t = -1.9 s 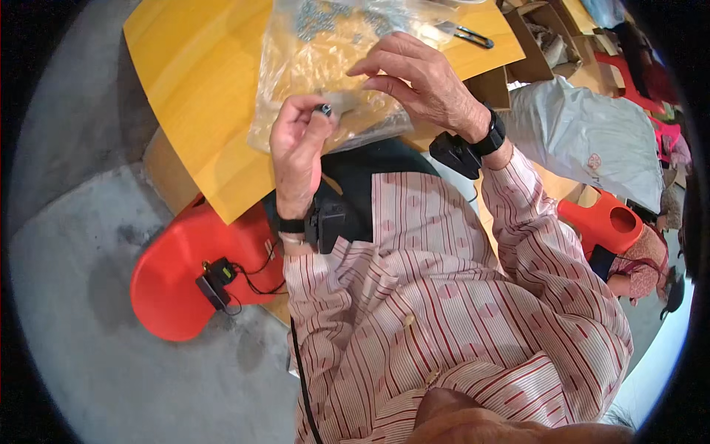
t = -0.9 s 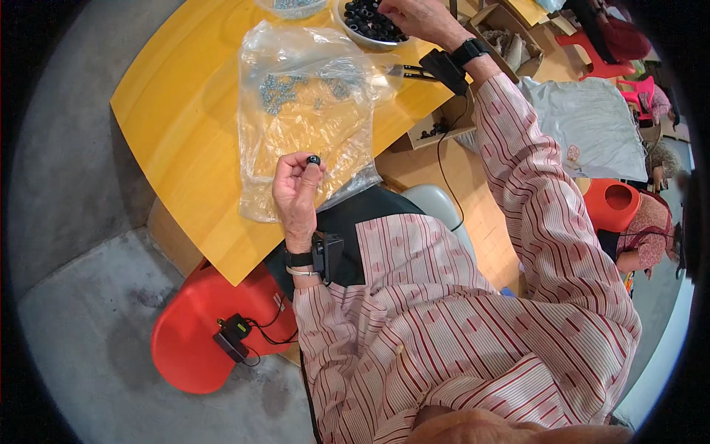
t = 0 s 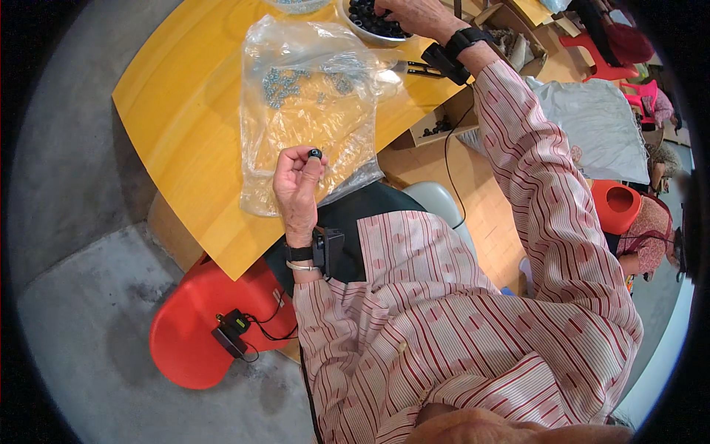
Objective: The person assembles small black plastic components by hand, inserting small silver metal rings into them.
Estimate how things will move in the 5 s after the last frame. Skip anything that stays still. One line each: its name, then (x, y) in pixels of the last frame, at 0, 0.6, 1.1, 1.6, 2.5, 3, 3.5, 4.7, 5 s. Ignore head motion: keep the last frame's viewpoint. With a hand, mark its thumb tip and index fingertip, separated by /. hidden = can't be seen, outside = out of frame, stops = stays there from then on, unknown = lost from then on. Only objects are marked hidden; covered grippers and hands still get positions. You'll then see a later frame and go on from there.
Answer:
round black plastic housing with metal insert: (315, 154) (311, 152) (315, 172) (319, 174) (325, 183) (328, 182) (329, 187) stops
small black plastic cap piece: hidden (354, 60) (325, 140) (323, 162) (327, 172) (328, 176) (328, 180) (331, 185) (329, 187)
left hand: (315, 158)/(310, 150) (315, 160)/(306, 147) (320, 180)/(308, 164) (322, 184)/(311, 169) (324, 192)/(317, 173) (326, 191)/(322, 174) (323, 192)/(328, 176) (327, 197)/(329, 182) (327, 196)/(326, 183)
right hand: (392, 14)/(384, 10) (358, 61)/(354, 54) (334, 142)/(322, 137) (328, 166)/(319, 163) (331, 170)/(323, 170) (329, 166)/(323, 173) (326, 164)/(321, 172) (336, 175)/(324, 181) (335, 184)/(324, 181)

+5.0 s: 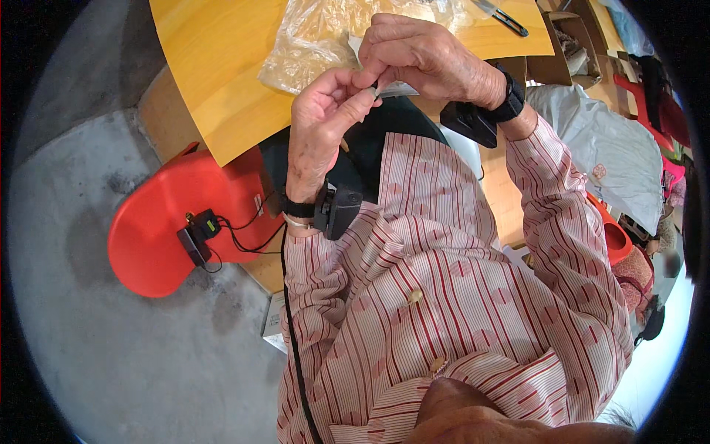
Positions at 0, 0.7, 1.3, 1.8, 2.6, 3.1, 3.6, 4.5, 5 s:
round black plastic housing with metal insert: (374, 90) (371, 89) (370, 95) (369, 104) (366, 100) (364, 108) (358, 101) hidden hidden
small black plastic cap piece: (375, 83) (373, 83) (374, 90) (371, 101) (368, 98) (363, 98) (359, 97) hidden hidden
furry beige fabric scrap: (356, 47) (356, 47) (356, 47) (356, 47) (356, 47) (356, 47) (361, 49) (383, 107) (384, 117)
left hand: (369, 93)/(369, 80) (367, 94)/(369, 79) (369, 103)/(370, 84) (373, 109)/(374, 93) (369, 105)/(369, 90) (366, 112)/(365, 99) (356, 110)/(356, 96) (356, 111)/(359, 96) (352, 117)/(365, 100)
right hand: (382, 82)/(373, 74) (381, 88)/(371, 75) (372, 79)/(376, 71) (381, 94)/(379, 85) (377, 91)/(377, 84) (372, 107)/(368, 101) (362, 43)/(366, 29) (370, 111)/(390, 91) (372, 126)/(378, 100)

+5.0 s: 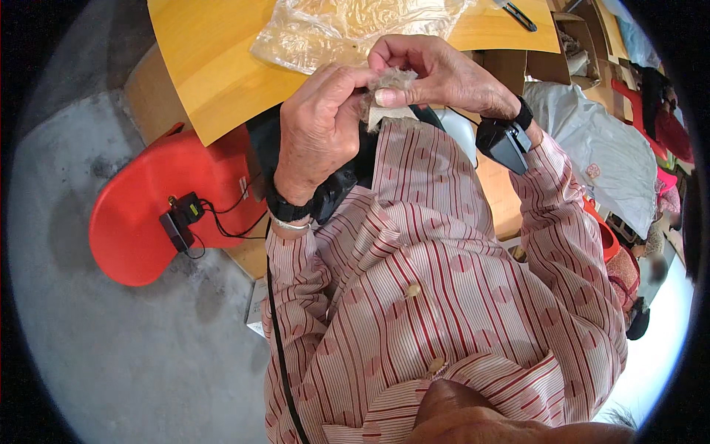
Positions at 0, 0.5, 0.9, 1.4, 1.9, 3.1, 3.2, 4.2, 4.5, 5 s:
furry beige fabric scrap: (388, 97) (386, 103) (384, 107) (381, 112) (372, 122) (351, 119) (352, 116) (354, 99) (354, 103) (336, 112)
left hand: (353, 95)/(369, 78) (353, 97)/(365, 81) (356, 94)/(361, 83) (356, 98)/(356, 83) (386, 144)/(357, 79) (363, 141)/(338, 84) (363, 140)/(339, 84) (376, 105)/(347, 74) (354, 108)/(347, 78) (336, 108)/(338, 83)
right hand: (376, 105)/(382, 79) (369, 104)/(371, 103) (367, 106)/(338, 99) (364, 108)/(338, 102) (364, 139)/(352, 107) (352, 135)/(340, 113) (353, 132)/(340, 114) (356, 110)/(341, 99) (348, 122)/(339, 104) (337, 133)/(335, 107)

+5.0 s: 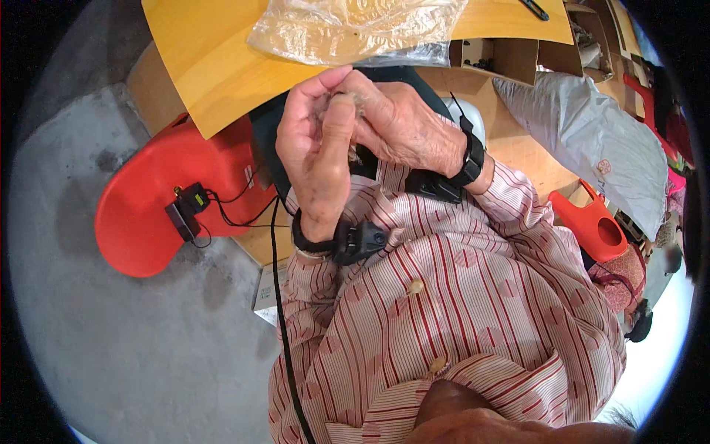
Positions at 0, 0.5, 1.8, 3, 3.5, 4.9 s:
round black plastic housing with metal insert: hidden hidden (338, 11) hidden (356, 20) (335, 18)
small black plastic cap piece: hidden hidden (338, 7) hidden (358, 16) (337, 16)
furry beige fabric scrap: (336, 104) (371, 79) (374, 26) (361, 23) outside outside
left hand: (337, 100)/(339, 73) (351, 91)/(346, 57) (338, 23)/(338, 17) (341, 22)/(347, 11) (349, 23)/(349, 15) (332, 20)/(329, 11)
right hand: (339, 125)/(337, 98) (365, 51)/(370, 105) (372, 12)/(364, 43) (367, 23)/(348, 2) outside (562, 56)/(426, 47)

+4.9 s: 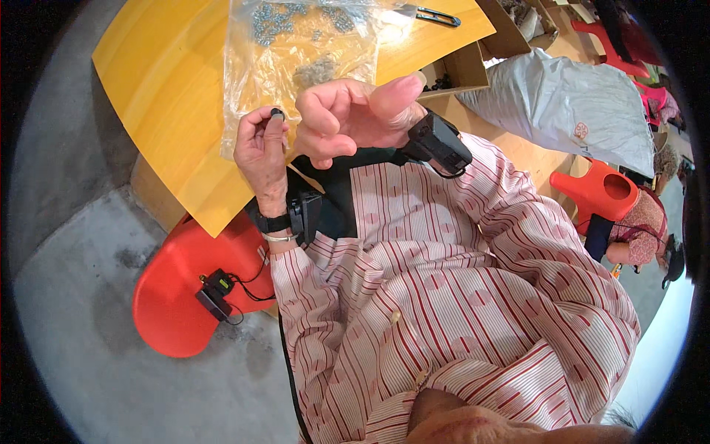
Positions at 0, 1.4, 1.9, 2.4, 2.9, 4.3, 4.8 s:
round black plastic housing with metal insert: (276, 114) (259, 170) (259, 176) (313, 166) (372, 191) (376, 211) (375, 211)
small black plastic cap piece: (277, 112) (261, 167) (261, 175) (316, 164) (373, 186) (388, 200) (385, 201)
left hand: (275, 117)/(269, 109) (258, 168)/(256, 162) (257, 178)/(253, 171) (311, 166)/(315, 156) (367, 194)/(370, 181) (381, 223)/(366, 186) (380, 221)/(365, 187)
right hand: (431, 80)/(329, 134) (498, 54)/(490, 73) (582, 81)/(565, 92) (484, 88)/(471, 108) (379, 194)/(370, 179) (395, 209)/(386, 193) (389, 207)/(384, 195)

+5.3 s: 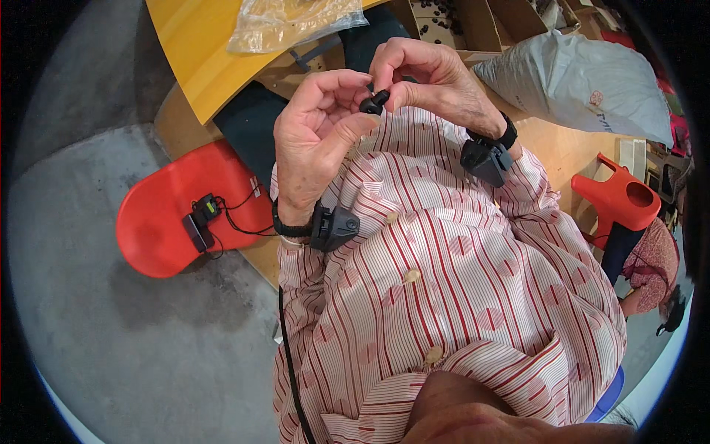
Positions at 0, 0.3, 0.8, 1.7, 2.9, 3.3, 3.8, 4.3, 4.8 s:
round black plastic housing with metal insert: (369, 107) (367, 109) (359, 110) (355, 105) (373, 109) (339, 108) (345, 104) (333, 104) (347, 104)
small black plastic cap piece: (380, 98) (377, 107) (366, 111) (359, 105) (374, 109) (342, 108) (347, 103) (334, 103) (348, 102)
left hand: (376, 119)/(359, 78) (371, 120)/(360, 83) (358, 117)/(356, 85) (350, 114)/(358, 79) (366, 115)/(369, 102) (341, 115)/(341, 103) (338, 113)/(340, 100) (331, 113)/(330, 100) (347, 111)/(343, 98)
right hand: (383, 107)/(381, 93) (380, 119)/(381, 99) (374, 124)/(374, 107) (371, 114)/(380, 106) (375, 114)/(385, 107) (508, 68)/(396, 53) (517, 44)/(453, 33) (382, 112)/(382, 84) (409, 107)/(403, 103)

